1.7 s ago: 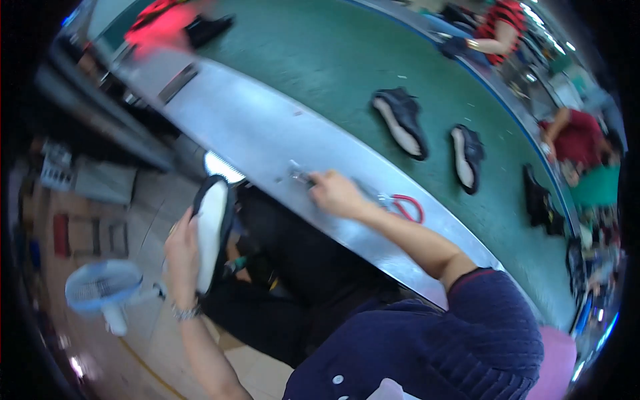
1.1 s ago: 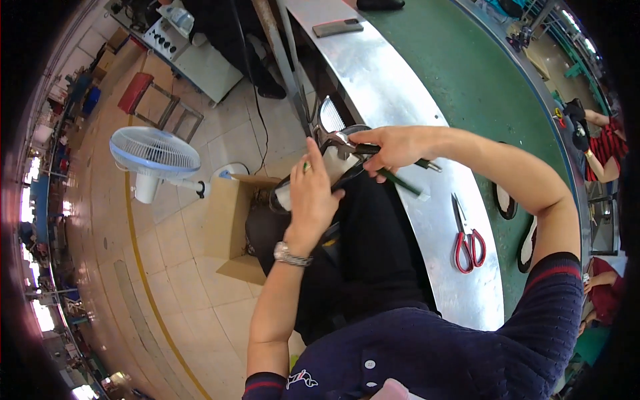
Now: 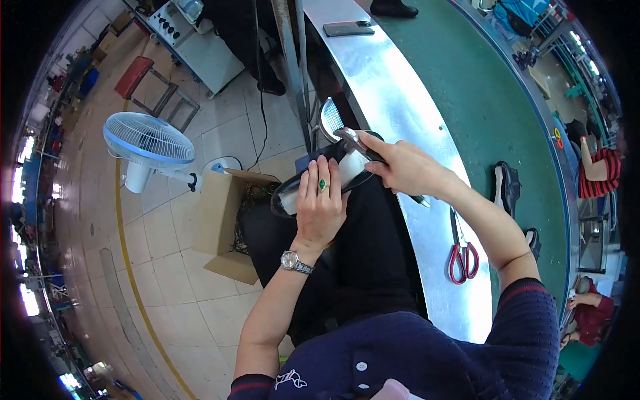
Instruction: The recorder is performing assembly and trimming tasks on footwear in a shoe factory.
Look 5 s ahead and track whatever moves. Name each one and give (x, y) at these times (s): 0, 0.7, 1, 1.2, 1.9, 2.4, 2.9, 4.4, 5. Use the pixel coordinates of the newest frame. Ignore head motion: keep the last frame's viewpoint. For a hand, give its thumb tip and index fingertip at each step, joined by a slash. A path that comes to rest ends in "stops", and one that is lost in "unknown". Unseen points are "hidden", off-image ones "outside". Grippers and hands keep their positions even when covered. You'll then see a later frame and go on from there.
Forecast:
black ankle boot with white insole: (330, 172) (325, 177) (326, 174) (328, 173) (329, 170) (325, 169) (328, 171) (308, 234) (312, 232)
green-handled lasting pliers: (372, 155) (351, 145) (347, 149) (352, 159) (337, 155) (327, 165) (314, 176) (324, 248) (288, 192)
left hand: (343, 192)/(334, 161) (345, 192)/(333, 162) (344, 189)/(332, 163) (344, 191)/(324, 159) (329, 194)/(319, 170) (315, 203)/(297, 172) (308, 208)/(290, 175) (282, 231)/(294, 210) (297, 221)/(290, 198)
right hand: (373, 162)/(362, 130) (364, 168)/(348, 130) (362, 169)/(345, 127) (362, 176)/(346, 137) (354, 183)/(332, 141) (345, 182)/(321, 141) (331, 196)/(313, 154) (350, 260)/(308, 238) (312, 194)/(269, 179)

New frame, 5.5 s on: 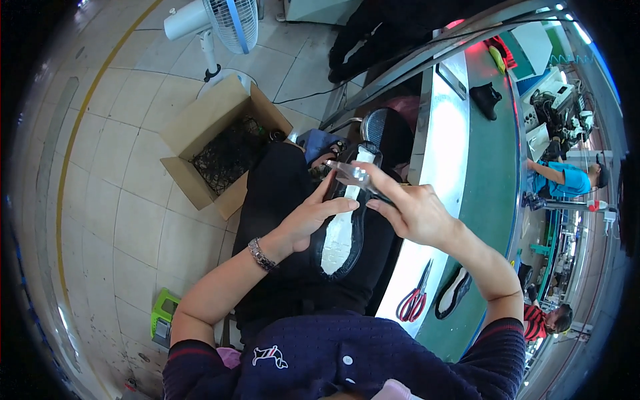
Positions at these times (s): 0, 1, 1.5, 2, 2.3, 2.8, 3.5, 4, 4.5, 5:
black ankle boot with white insole: (346, 212) (347, 212) (345, 210) (346, 210) (348, 208) (345, 205) (367, 193) (353, 238) (412, 213) (473, 246)
green-handled lasting pliers: (366, 184) (354, 215) (344, 231) (338, 241) (343, 244) (350, 241) (418, 231) (425, 232) stops
left hand: (351, 202)/(339, 172) (344, 226)/(328, 189) (340, 256)/(325, 200) (331, 253)/(325, 203) (341, 268)/(333, 202) (333, 270)/(333, 219) (362, 252)/(341, 172) (340, 277)/(328, 203) (389, 244)/(370, 172) (290, 198)/(277, 163)
right hand: (375, 204)/(360, 160) (367, 228)/(345, 189) (362, 242)/(336, 204) (372, 253)/(320, 249) (370, 255)/(321, 251) (368, 249)/(334, 226) (411, 247)/(425, 229) (386, 257)/(397, 229) (407, 249)/(405, 235) (463, 249)/(461, 249)

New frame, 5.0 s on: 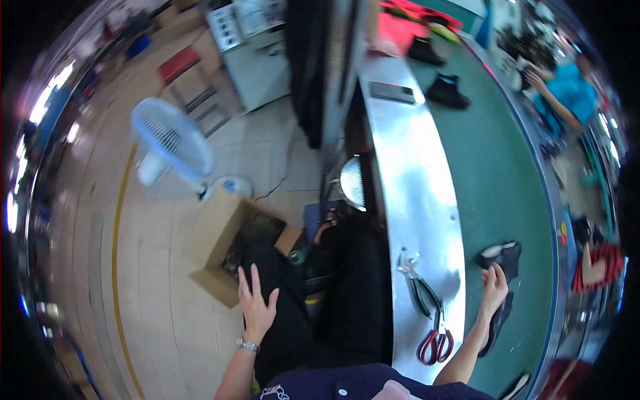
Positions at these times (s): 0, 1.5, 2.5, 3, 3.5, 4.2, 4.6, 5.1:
black ankle boot with white insole: (501, 260) hidden (492, 289) stops
green-handled lasting pliers: (416, 282) (416, 282) (416, 282) (397, 283) (310, 276) (320, 273) (298, 251) (288, 239)
black ankle boot with white insole: (446, 92) (466, 126) (290, 291) stops
left hand: (277, 291)/(253, 266) (262, 268)/(241, 250) (299, 339)/(272, 282) (284, 288)/(286, 274) (284, 259)/(278, 243) (279, 259)/(279, 244) (276, 266)/(281, 244) (273, 260)/(277, 249)
right hand: (491, 268)/(491, 266) (483, 112)/(483, 116) (415, 297)/(429, 279) (390, 294)/(387, 286) (312, 289)/(314, 259) (325, 286)/(320, 251) (319, 263)/(297, 222) (303, 266)/(292, 214)

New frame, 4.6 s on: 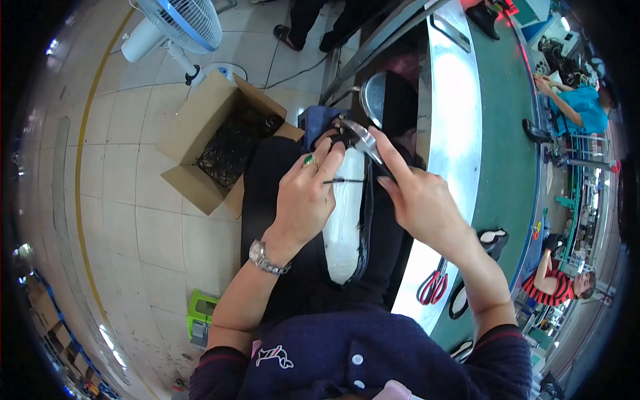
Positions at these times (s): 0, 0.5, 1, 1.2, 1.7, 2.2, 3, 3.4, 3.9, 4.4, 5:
green-handled lasting pliers: (378, 158) (394, 141) (368, 165) (411, 139) (453, 186) (441, 204) (441, 204) (441, 204) (441, 204) (441, 204) (444, 193)
black ankle boot with white insole: (347, 208) (341, 210) (336, 212) (336, 210) (336, 210) (335, 207) (343, 208) (340, 204) (334, 203) (334, 203) (377, 168)
red-handled scissors: (435, 279) (435, 279) (435, 279) (435, 279) (435, 279) (436, 275) (390, 264) (374, 246) (383, 247) (450, 239) (449, 241)
black zip tie: (346, 180) (346, 180) (346, 180) (346, 180) (346, 180) (346, 180) (346, 180) (348, 171) (345, 229) hidden hidden
left hand: (319, 170)/(337, 143) (322, 162)/(333, 148) (319, 156)/(316, 138) (320, 156)/(317, 138) (320, 155)/(317, 125) (327, 156)/(312, 125) (343, 190)/(326, 158) (336, 176)/(334, 170) (285, 213)/(281, 200) (223, 155)/(208, 132) (414, 177)/(413, 149)
right hand: (390, 176)/(381, 121) (383, 179)/(404, 111) (381, 188)/(375, 131) (388, 178)/(399, 118) (439, 197)/(457, 178) (430, 285)/(437, 283) (408, 299)/(371, 279) (398, 244)/(359, 280) (381, 256)/(367, 279) (441, 250)/(452, 245) (435, 194)/(445, 188)

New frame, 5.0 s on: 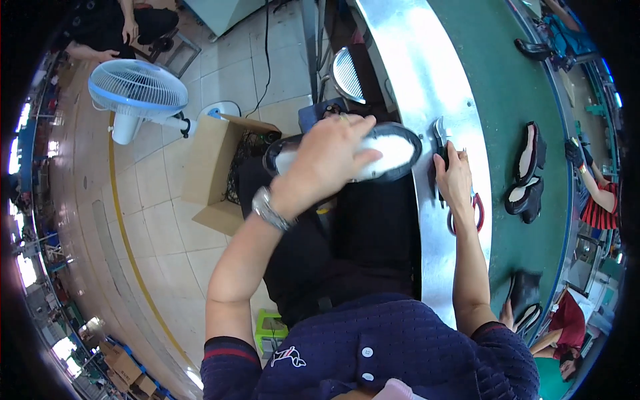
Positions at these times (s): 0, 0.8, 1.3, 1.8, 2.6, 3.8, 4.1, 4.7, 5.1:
green-handled lasting pliers: (442, 152) (401, 137) (396, 135) (396, 88) (372, 112) (332, 122) (314, 122) (312, 99) (350, 190)
black ankle boot with white insole: (345, 156) (334, 137) (339, 137) (334, 133) (338, 135) (337, 127) (338, 128) (324, 133) (308, 201)
left hand: (379, 153)/(370, 122) (356, 159)/(337, 99) (357, 160)/(348, 114) (359, 152)/(350, 113) (359, 150)/(349, 115) (342, 153)/(333, 125) (312, 166)/(300, 125) (289, 151)/(280, 138) (300, 218)/(270, 187)
right hand: (439, 156)/(451, 144) (390, 151)/(376, 112) (414, 156)/(394, 119) (391, 123)/(384, 86) (390, 131)/(372, 83) (367, 144)/(343, 96) (354, 143)/(334, 89) (350, 116)/(324, 73) (381, 194)/(368, 152)

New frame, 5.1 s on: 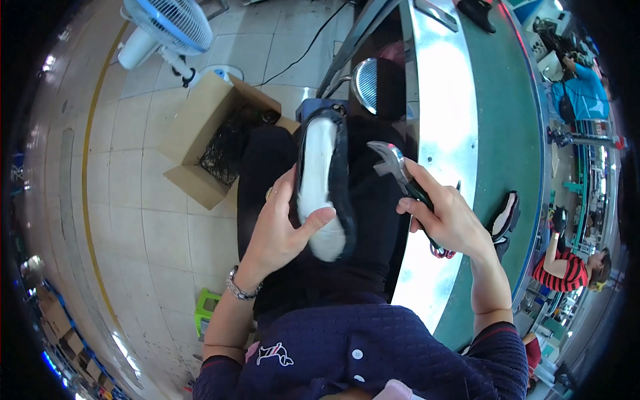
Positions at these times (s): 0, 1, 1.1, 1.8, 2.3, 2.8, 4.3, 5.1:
green-handled lasting pliers: (408, 185) (339, 218) (342, 218) (323, 135) (331, 157) (322, 191) (328, 213) (318, 273)
left hand: (324, 200)/(294, 160) (293, 176)/(310, 157) (303, 168)/(313, 150) (321, 171)/(315, 141) (325, 182)/(319, 145) (324, 220)/(314, 159) (325, 234)/(310, 171) (305, 219)/(300, 182)
right hand: (407, 199)/(404, 159) (366, 237)/(329, 199) (368, 236)/(332, 200) (354, 154)/(307, 114) (359, 177)/(318, 137) (348, 205)/(305, 161) (363, 224)/(320, 191) (370, 275)/(305, 263)

